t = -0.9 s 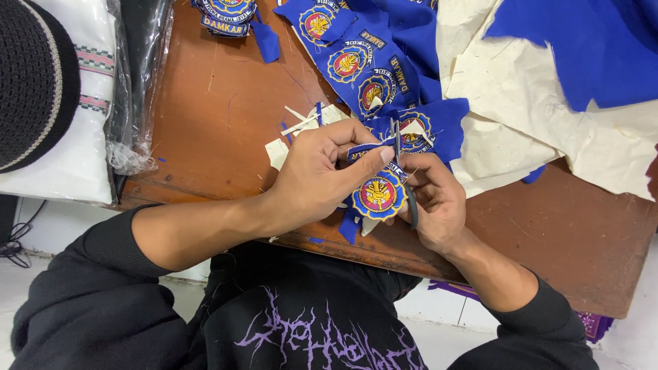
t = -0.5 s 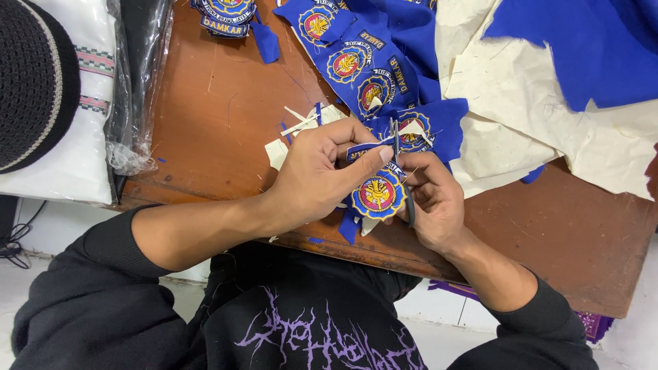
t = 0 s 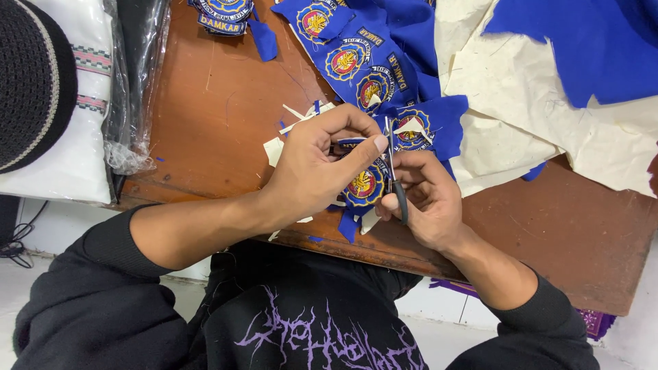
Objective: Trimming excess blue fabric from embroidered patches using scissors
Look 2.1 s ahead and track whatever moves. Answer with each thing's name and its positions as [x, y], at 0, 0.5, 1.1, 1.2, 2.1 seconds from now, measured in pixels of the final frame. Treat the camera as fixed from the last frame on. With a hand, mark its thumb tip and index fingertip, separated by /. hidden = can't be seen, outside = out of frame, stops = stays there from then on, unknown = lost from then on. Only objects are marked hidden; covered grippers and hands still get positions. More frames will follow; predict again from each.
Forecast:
black-handled scissors: [394, 173] [397, 176] [429, 138] [439, 132] [434, 137]
blue embroidered DAMKAR patch: [362, 179] [364, 186] [366, 184] [368, 187] [372, 151]
left hand: [383, 140]/[375, 146] [384, 145]/[381, 154] [391, 148]/[386, 154] [395, 159]/[392, 146] [397, 157]/[395, 144]
right hand: [385, 198]/[391, 167] [389, 203]/[391, 170] [413, 166]/[422, 139] [420, 160]/[434, 132] [404, 158]/[429, 129]

